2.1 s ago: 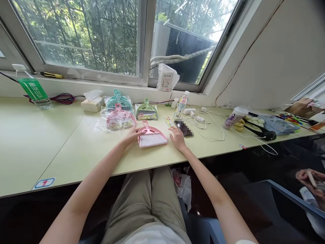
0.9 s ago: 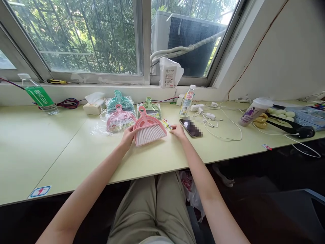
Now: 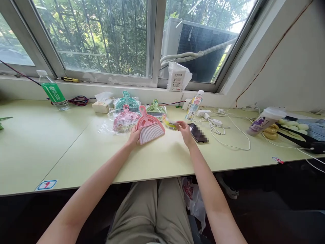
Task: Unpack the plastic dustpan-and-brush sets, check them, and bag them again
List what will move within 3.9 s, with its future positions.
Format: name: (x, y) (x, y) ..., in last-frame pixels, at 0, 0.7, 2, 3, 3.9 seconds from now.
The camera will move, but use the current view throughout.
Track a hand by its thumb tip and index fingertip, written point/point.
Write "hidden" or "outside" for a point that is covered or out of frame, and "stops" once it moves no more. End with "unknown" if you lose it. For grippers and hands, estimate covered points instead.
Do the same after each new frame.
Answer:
yellow-green paper label: (170, 125) (156, 138) (154, 127) (150, 130) (158, 126)
clear plastic bag: (112, 125) (112, 125) (114, 127) (132, 117) (123, 131)
left hand: (143, 126)/(142, 125) (153, 136)/(149, 126) (128, 130)/(124, 127) (136, 128)/(143, 126) (138, 133)/(136, 129)
right hand: (176, 124)/(174, 123) (163, 131)/(163, 131) (155, 127)/(156, 126) (151, 130)/(152, 129) (161, 127)/(160, 125)

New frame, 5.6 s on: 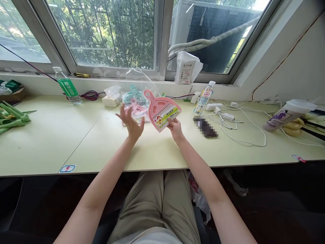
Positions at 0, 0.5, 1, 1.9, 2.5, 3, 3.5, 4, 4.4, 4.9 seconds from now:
pink dustpan and brush set: (162, 112) (158, 116) (158, 115) (155, 121) (158, 119) (165, 118) (168, 121) (168, 118) (166, 116) (158, 115)
yellow-green paper label: (167, 117) (162, 121) (163, 119) (160, 124) (164, 121) (170, 120) (172, 122) (172, 121) (170, 119) (164, 120)
clear plastic bag: (138, 88) (135, 107) (139, 109) (132, 109) (124, 110) (127, 116) (132, 114) (130, 113) (131, 113) (140, 122)
left hand: (141, 117)/(131, 106) (131, 112)/(126, 106) (147, 118)/(142, 107) (136, 115)/(132, 108) (129, 114)/(130, 109) (140, 117)/(137, 110) (139, 123)/(144, 118) (143, 120)/(144, 117) (138, 115)/(140, 115) (151, 126)/(154, 127)
right hand: (167, 117)/(167, 117) (163, 121)/(164, 120) (163, 120)/(163, 119) (163, 126)/(162, 123) (166, 123)/(166, 120) (171, 123)/(171, 120) (174, 124)/(175, 122) (174, 122)/(175, 119) (172, 121)/(172, 118) (167, 120)/(167, 117)

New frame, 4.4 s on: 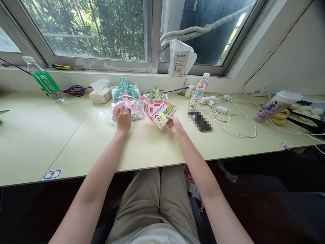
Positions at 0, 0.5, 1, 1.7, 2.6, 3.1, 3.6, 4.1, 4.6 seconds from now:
pink dustpan and brush set: (159, 111) (151, 110) (153, 109) (154, 110) (175, 103) (187, 102) (178, 101) (173, 100) (164, 111)
yellow-green paper label: (164, 115) (158, 115) (160, 114) (160, 114) (178, 111) (188, 110) (180, 109) (177, 108) (170, 114)
clear plastic bag: (122, 110) (133, 118) (137, 115) (141, 116) (160, 118) (168, 116) (158, 117) (155, 103) (147, 95)
left hand: (130, 112)/(133, 111) (144, 123)/(148, 123) (150, 125)/(154, 122) (154, 129)/(164, 126) (157, 128)/(162, 124) (163, 133)/(169, 129) (163, 124)/(156, 130) (158, 116)/(154, 111) (141, 115)/(140, 108)
right hand: (166, 117)/(166, 114) (161, 116)/(160, 113) (162, 115)/(162, 112) (162, 114)/(162, 110) (176, 111)/(177, 107) (185, 113)/(188, 107) (179, 109)/(180, 105) (175, 109)/(176, 104) (171, 116)/(171, 113)

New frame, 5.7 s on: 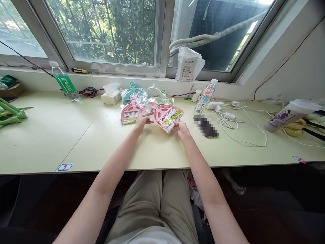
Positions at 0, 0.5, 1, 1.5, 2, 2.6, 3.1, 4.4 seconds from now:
pink dustpan and brush set: (167, 116) (169, 111) (168, 111) (164, 113) (165, 112) (166, 111) (164, 111) (173, 109)
clear plastic bag: (152, 99) (158, 97) (163, 104) (159, 106) (160, 108) (162, 109) (161, 109) (172, 110)
left hand: (150, 120)/(144, 107) (147, 107)/(154, 109) (162, 118)/(164, 115) (155, 113)/(159, 113) (161, 117)/(163, 116) (165, 118)/(163, 115) (159, 119)/(151, 110) (168, 122)/(161, 108)
right hand: (173, 121)/(174, 118) (173, 117)/(175, 114) (171, 119)/(173, 116) (168, 119)/(169, 117) (169, 119)/(170, 116) (170, 119)/(172, 117) (168, 119)/(170, 117) (183, 113)/(175, 116)

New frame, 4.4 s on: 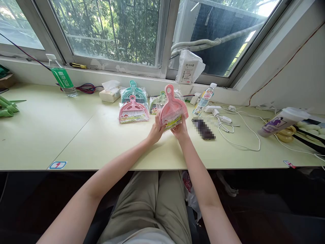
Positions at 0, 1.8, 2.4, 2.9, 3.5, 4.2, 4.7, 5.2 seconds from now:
pink dustpan and brush set: (173, 110) (168, 108) (167, 109) (171, 110) (169, 107) (164, 110) (161, 110) (164, 110)
yellow-green paper label: (173, 121) (173, 117) (171, 119) (172, 121) (171, 117) (167, 119) (163, 120) (167, 119)
clear plastic bag: (172, 110) (168, 108) (167, 110) (170, 112) (169, 109) (164, 111) (161, 112) (164, 112)
left hand: (167, 123)/(161, 109) (168, 122)/(162, 113) (165, 122)/(162, 113) (166, 126)/(164, 112) (166, 124)/(167, 116) (143, 105)/(157, 104) (142, 106)/(158, 107) (163, 119)/(162, 113)
right hand: (182, 114)/(175, 117) (171, 118)/(173, 115) (170, 118)/(172, 116) (179, 116)/(178, 117) (174, 117)/(177, 113) (169, 119)/(171, 115) (166, 120)/(168, 117) (170, 119)/(172, 117)

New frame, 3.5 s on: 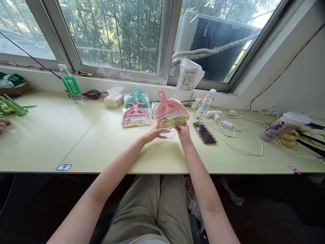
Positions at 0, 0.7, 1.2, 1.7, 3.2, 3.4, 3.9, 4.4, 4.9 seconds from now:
pink dustpan and brush set: (171, 112) (166, 115) (163, 115) (166, 115) (162, 114) (156, 113) (159, 118) (162, 117) (167, 115)
yellow-green paper label: (173, 121) (169, 123) (165, 124) (169, 123) (163, 123) (158, 119) (160, 123) (163, 125) (167, 122)
clear plastic bag: (171, 114) (166, 115) (163, 116) (166, 116) (162, 116) (157, 115) (159, 120) (162, 119) (167, 116)
left hand: (168, 128)/(169, 120) (146, 110)/(159, 109) (146, 111)/(160, 111) (165, 123)/(164, 117) (157, 123)/(159, 120) (151, 120)/(151, 117) (153, 124)/(155, 123) (159, 126)/(159, 123) (162, 124)/(161, 116)
right hand: (175, 122)/(179, 118) (171, 123)/(172, 119) (168, 124)/(170, 121) (171, 123)/(174, 121) (174, 122)/(172, 124) (177, 124)/(174, 117) (173, 120)/(172, 121) (175, 122)/(178, 114) (178, 123)/(180, 120)

